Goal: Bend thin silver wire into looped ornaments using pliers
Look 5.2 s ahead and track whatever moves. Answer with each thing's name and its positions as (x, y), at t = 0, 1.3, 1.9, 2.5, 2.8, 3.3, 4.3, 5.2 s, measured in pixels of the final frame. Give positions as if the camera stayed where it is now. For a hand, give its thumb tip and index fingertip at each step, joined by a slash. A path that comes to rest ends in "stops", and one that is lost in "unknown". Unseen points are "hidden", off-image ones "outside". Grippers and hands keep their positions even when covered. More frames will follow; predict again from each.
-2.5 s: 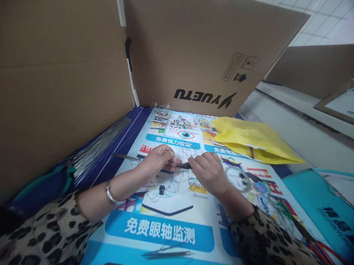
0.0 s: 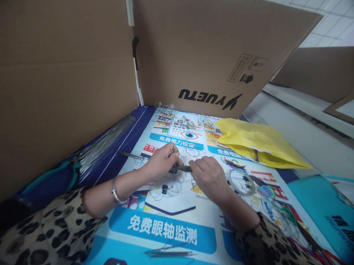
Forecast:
short silver wire piece: (178, 160) (177, 159) (178, 165) (166, 153) (162, 149) (159, 155) (164, 168) (157, 162)
left hand: (179, 155)/(179, 157) (174, 157)/(175, 161) (177, 162)/(179, 165) (164, 152)/(166, 154) (159, 147)/(160, 148) (157, 153)/(161, 154) (159, 169)/(166, 170) (153, 163)/(159, 164)
right hand: (192, 167)/(191, 167) (189, 169)/(192, 171) (185, 173)/(188, 173) (194, 168)/(193, 167) (195, 167)/(193, 165) (191, 167)/(188, 167) (193, 168)/(190, 168) (192, 170)/(189, 169)

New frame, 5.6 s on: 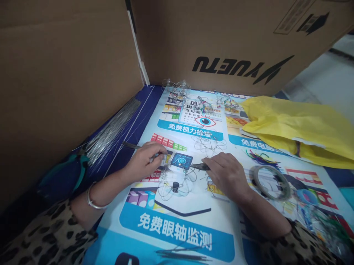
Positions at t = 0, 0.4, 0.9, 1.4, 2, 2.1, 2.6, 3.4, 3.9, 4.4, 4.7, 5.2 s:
short silver wire piece: (165, 155) (167, 160) (168, 161) (170, 163) (170, 163) (171, 163) (171, 163) (171, 163) (172, 162) (172, 161) (172, 160) (168, 155)
left hand: (160, 155)/(165, 157) (160, 160)/(167, 165) (167, 168)/(166, 168) (168, 167)/(167, 170) (169, 166)/(168, 169) (169, 166)/(168, 169) (168, 166)/(168, 169) (168, 165)/(168, 168) (169, 165)/(169, 168) (172, 165)/(170, 167) (172, 165)/(171, 168) (166, 156)/(169, 158)

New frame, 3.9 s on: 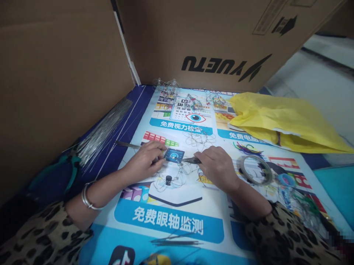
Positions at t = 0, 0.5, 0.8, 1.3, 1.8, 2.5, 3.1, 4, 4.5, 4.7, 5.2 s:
short silver wire piece: (164, 157) (164, 155) (165, 155) (160, 150) (157, 162) (157, 168) (162, 179) hidden hidden hidden hidden
left hand: (161, 159)/(161, 162) (164, 159)/(163, 162) (165, 159)/(164, 163) (158, 151)/(161, 153) (155, 158)/(156, 162) (158, 172)/(158, 171) (163, 182)/(164, 182) (169, 175)/(168, 177) (171, 175)/(169, 177) (172, 175)/(169, 177) (163, 157)/(168, 155)

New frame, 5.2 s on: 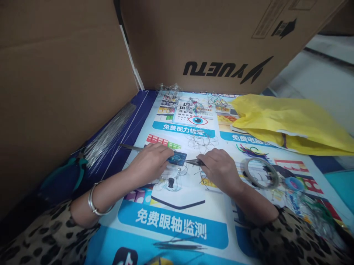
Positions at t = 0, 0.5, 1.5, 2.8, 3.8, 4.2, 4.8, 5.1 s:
looped silver wire ornament: (174, 175) (173, 175) (172, 177) (174, 180) stops
left hand: (165, 159)/(170, 158) (166, 156)/(169, 159) (159, 158)/(163, 158) (161, 165)/(163, 167) (162, 166)/(165, 168) (159, 168)/(163, 170) stops

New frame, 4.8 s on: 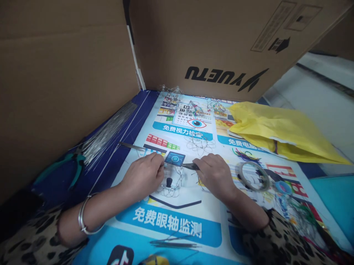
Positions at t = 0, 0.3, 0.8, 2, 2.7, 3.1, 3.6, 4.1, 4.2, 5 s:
dark needle-nose pliers: (191, 166) (191, 167) (189, 166) (186, 171) (181, 177) (182, 175) (182, 169) (182, 170) (182, 170) (185, 180)
looped silver wire ornament: (172, 182) (172, 182) (171, 182) (171, 188) (169, 194) (170, 191) (168, 186) (166, 186) (165, 186) (161, 186)
left hand: (157, 168)/(160, 168) (157, 168)/(159, 168) (158, 168)/(159, 169) (167, 171)/(170, 173) (161, 182)/(168, 179) (163, 194)/(169, 176) (166, 175)/(171, 171) (168, 171)/(171, 171) (167, 170)/(170, 171) (167, 164)/(164, 168)
right hand: (197, 165)/(194, 164) (199, 166)/(196, 165) (195, 166)/(193, 166) (192, 169)/(190, 168) (188, 173)/(186, 173) (189, 172)/(186, 172) (188, 169)/(184, 168) (187, 168)/(184, 168) (188, 168)/(185, 168) (191, 179)/(191, 181)

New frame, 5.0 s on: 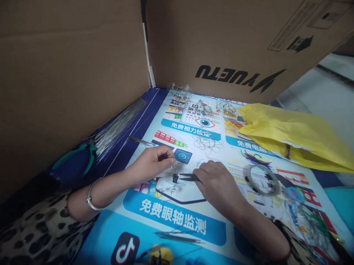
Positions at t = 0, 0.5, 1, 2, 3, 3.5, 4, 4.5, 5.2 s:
dark needle-nose pliers: (191, 177) (188, 173) (193, 164) (199, 173) (184, 176) stops
looped silver wire ornament: (169, 180) (172, 180) (181, 181) (181, 186) (180, 190) stops
left hand: (175, 160)/(171, 164) (175, 160)/(172, 165) (175, 162)/(173, 166) (178, 168)/(173, 170) (172, 172)/(170, 177) (171, 172)/(168, 176) stops
right hand: (198, 177)/(197, 179) (196, 175)/(195, 176) (204, 166)/(202, 166) (208, 172)/(208, 175) (194, 173)/(194, 176) (193, 173)/(193, 176) (193, 173)/(193, 176) stops

